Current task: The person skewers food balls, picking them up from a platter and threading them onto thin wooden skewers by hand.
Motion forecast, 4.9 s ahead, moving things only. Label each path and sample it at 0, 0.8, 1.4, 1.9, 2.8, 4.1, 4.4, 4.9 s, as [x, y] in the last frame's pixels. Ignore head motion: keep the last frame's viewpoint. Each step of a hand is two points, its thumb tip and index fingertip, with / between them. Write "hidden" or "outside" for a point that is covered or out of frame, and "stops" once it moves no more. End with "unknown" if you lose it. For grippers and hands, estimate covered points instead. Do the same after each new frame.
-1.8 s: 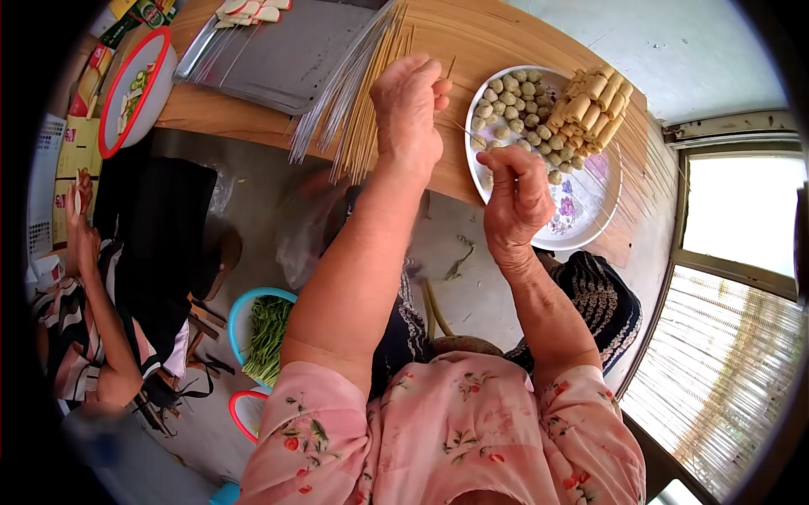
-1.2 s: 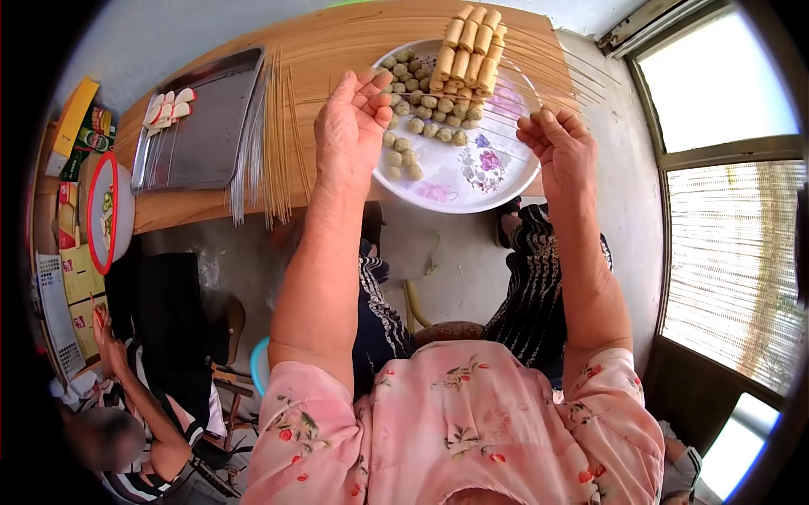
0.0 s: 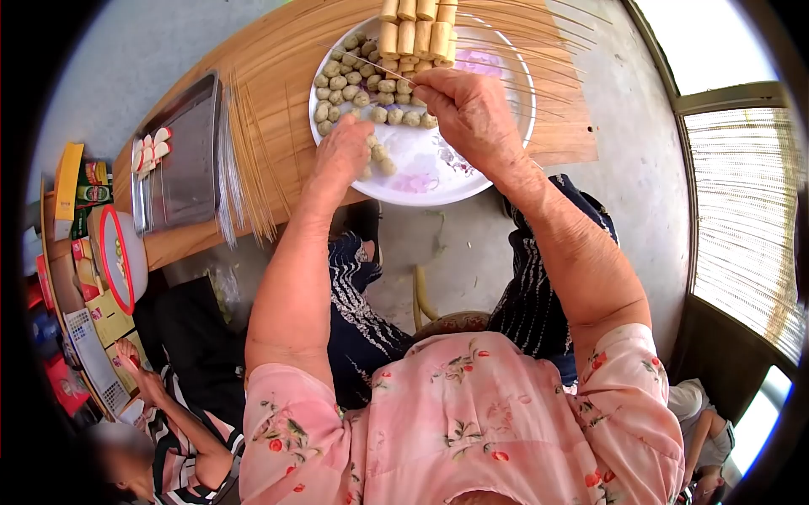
thin wooden skewer: [386, 71] [397, 44] [404, 46] [370, 68] [366, 89] [362, 102] stops
pale green food ball: hidden [375, 98] [381, 96] [342, 74] [321, 75] [306, 75] [310, 76] [331, 77]
left hand: [362, 151]/[370, 128] [383, 113]/[373, 85] [389, 111]/[381, 85] [343, 80]/[340, 63] [329, 81]/[319, 64] [297, 77]/[304, 68] [300, 78]/[308, 69] [325, 78]/[331, 67]
right hand: [420, 89]/[420, 81] [391, 95]/[393, 95] [403, 91]/[403, 96] [403, 105]/[396, 105] [403, 126]/[399, 119] [401, 137]/[395, 131] [396, 139]/[391, 133] [396, 135]/[389, 133]

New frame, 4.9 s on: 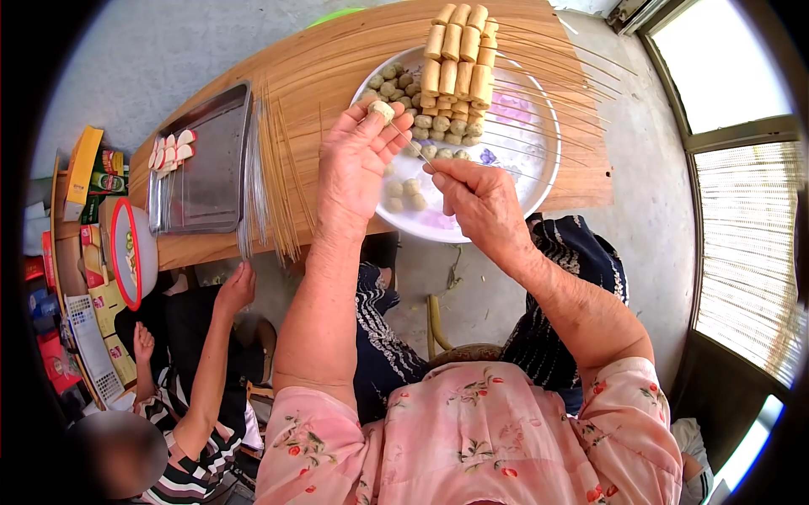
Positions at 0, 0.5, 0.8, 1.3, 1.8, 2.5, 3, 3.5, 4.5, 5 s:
thin wooden skewer: [407, 144] [428, 124] [438, 119] [446, 115] [412, 151] [411, 152] [426, 134] [438, 129] [450, 129] [443, 138]
pale green food ball: [380, 112] [429, 125] [439, 121] [448, 118] [418, 156] [415, 157] [434, 144] [446, 139] [458, 140] [453, 146]
pale green food ball: hidden hidden hidden [421, 172] [366, 116] [376, 117] [419, 125] [432, 120] [444, 120] [436, 128]
left hand: [375, 113]/[380, 102] [412, 123]/[419, 116] [402, 199]/[417, 181] [424, 183]/[421, 171] [355, 114]/[365, 113] [365, 115]/[378, 114] [395, 120]/[401, 122] [411, 184]/[411, 170] [411, 172]/[407, 154] [407, 128]/[401, 115]
right hand: [440, 178]/[432, 175] [452, 156]/[442, 153] [459, 149]/[449, 145] [468, 150]/[459, 148] [444, 183]/[436, 184] [440, 184]/[433, 187] [448, 164]/[440, 168] [460, 159]/[452, 164] [472, 161]/[462, 166] [467, 166]/[458, 168]

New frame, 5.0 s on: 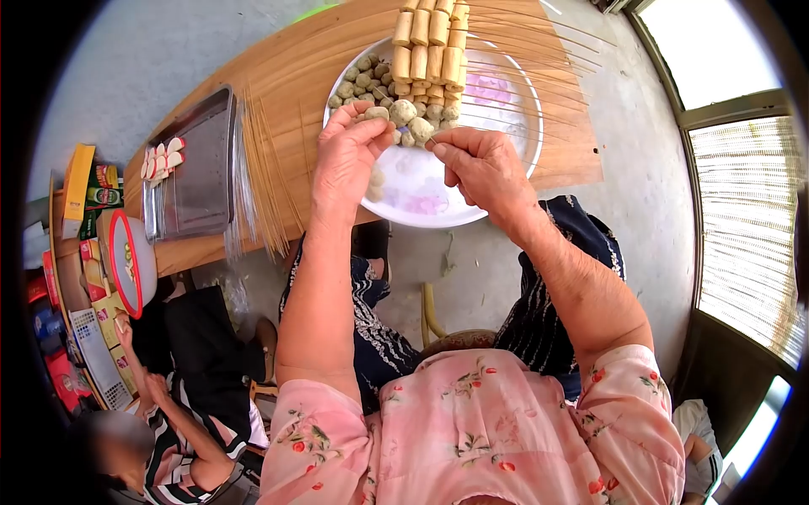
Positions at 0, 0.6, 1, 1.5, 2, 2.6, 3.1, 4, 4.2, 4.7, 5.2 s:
thin wooden skewer: [411, 121] [404, 138] [403, 137] [392, 132] [405, 134] [414, 130] [400, 154] [398, 153] [397, 153] [396, 145] [430, 123]
pale green food ball: [421, 129] [416, 145] [413, 145] [402, 140] [415, 142] [424, 139] [410, 161] [407, 160] [407, 161] [403, 154] [437, 125]
pale green food ball: [403, 112] [394, 131] [393, 129] [381, 124] [396, 126] [404, 122] [391, 147] [388, 145] [387, 145] [386, 136] [415, 116]
pale green food ball: [377, 115] [358, 108] [370, 112] [365, 110] [378, 112] [387, 106] [372, 134] [369, 134] [369, 132] [370, 121] [396, 109]
pale green food ball: hidden hidden hidden hidden hidden hidden [338, 114] [341, 112] [344, 112] [356, 105] [378, 100]
left hand: [377, 116]/[371, 104] [341, 103]/[347, 97] [355, 105]/[359, 97] [349, 106]/[351, 91] [356, 108]/[359, 97] [376, 160]/[369, 141] [322, 112]/[330, 109] [326, 110]/[331, 107] [330, 112]/[333, 105] [339, 104]/[345, 91] [326, 103]/[331, 96]
right hand: [437, 147]/[428, 150] [435, 164]/[430, 166] [432, 163]/[427, 167] [427, 165]/[423, 171] [427, 160]/[422, 166] [437, 156]/[432, 160] [424, 174]/[421, 182] [421, 172]/[419, 183] [420, 173]/[418, 184] [417, 169]/[413, 179] [461, 139]/[459, 134]

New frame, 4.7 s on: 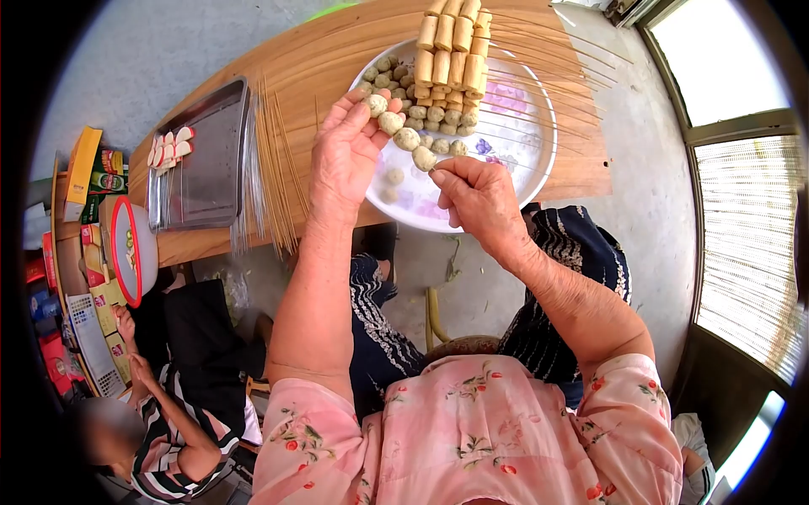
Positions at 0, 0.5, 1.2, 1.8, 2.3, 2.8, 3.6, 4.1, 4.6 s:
thin wooden skewer: [416, 149] [450, 129] [458, 135] [466, 139] stops
pale green food ball: [423, 158] [457, 131] [462, 134] stops
pale green food ball: [407, 139] [436, 121] [444, 131] stops
pale green food ball: [391, 122] [417, 112] [427, 129] stops
pale green food ball: [375, 106] [399, 102] [411, 126] stops
left hand: [362, 104]/[368, 91] [349, 102]/[353, 95] [338, 103]/[346, 98] [283, 129]/[294, 119] [246, 246]/[257, 219] [250, 261]/[256, 237] [262, 234]/[269, 215] [281, 200]/[288, 181] [288, 185]/[295, 165]
right hand: [437, 174]/[432, 184] [481, 147]/[478, 142] [491, 144]/[482, 140] [499, 173]/[500, 165] [478, 291]/[476, 282] [499, 301]/[497, 288] [476, 319]/[475, 312] [487, 298]/[485, 293] [495, 294]/[492, 290]

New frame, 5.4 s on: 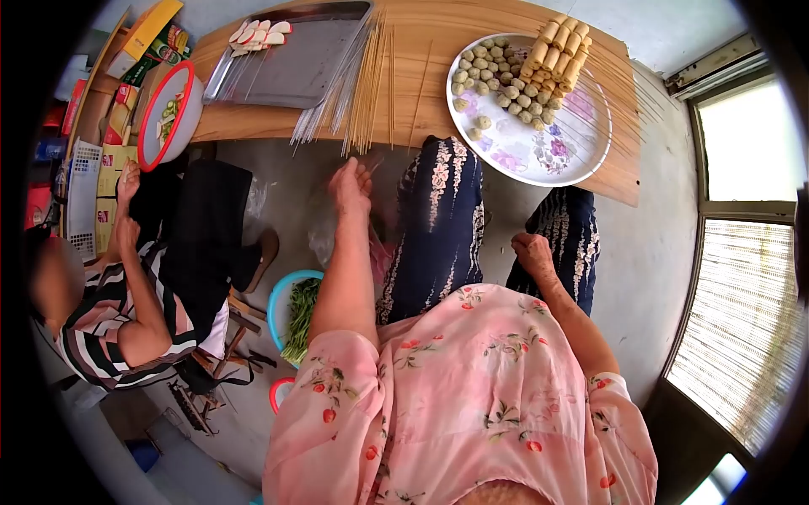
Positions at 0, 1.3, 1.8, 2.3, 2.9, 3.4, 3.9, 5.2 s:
thin wooden skewer: hidden hidden hidden hidden [544, 175] [580, 221] [603, 209] [533, 189]
left hand: [353, 158]/[353, 160] [379, 146]/[378, 151] [378, 151]/[379, 158] [380, 149]/[380, 154] [519, 192]/[515, 199] [494, 132]/[485, 115] [466, 89]/[471, 69] [494, 124]/[501, 122]
right hand: [514, 244]/[514, 242] [512, 245]/[514, 245] [513, 245]/[514, 245] [517, 243]/[516, 245] [608, 169]/[590, 155] [621, 197]/[611, 190] [598, 216]/[589, 210] [544, 228]/[538, 221]

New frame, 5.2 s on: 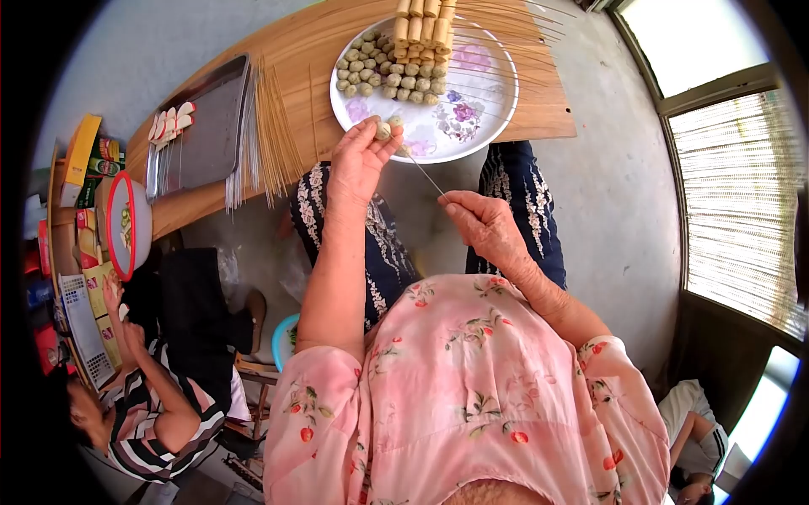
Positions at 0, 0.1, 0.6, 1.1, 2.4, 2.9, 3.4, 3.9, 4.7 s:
thin wooden skewer: [425, 174] [423, 176] [420, 178] hidden [443, 151] [447, 158] [439, 163] [430, 174] [426, 167]
pale green food ball: [383, 130] [379, 130] [377, 132] [377, 133] [435, 141] [439, 147] [429, 150] [416, 158] [412, 148]
pale green food ball: [402, 151] [402, 151] [402, 151] [402, 151] [402, 151] [397, 139] [392, 127] [389, 129] [402, 134]
left hand: [370, 126]/[378, 120] [367, 126]/[373, 120] [367, 126]/[370, 122] [367, 127]/[371, 122] [384, 139]/[384, 134] [420, 154]/[411, 148] [383, 125]/[389, 122] [380, 125]/[387, 124] [393, 130]/[399, 125]

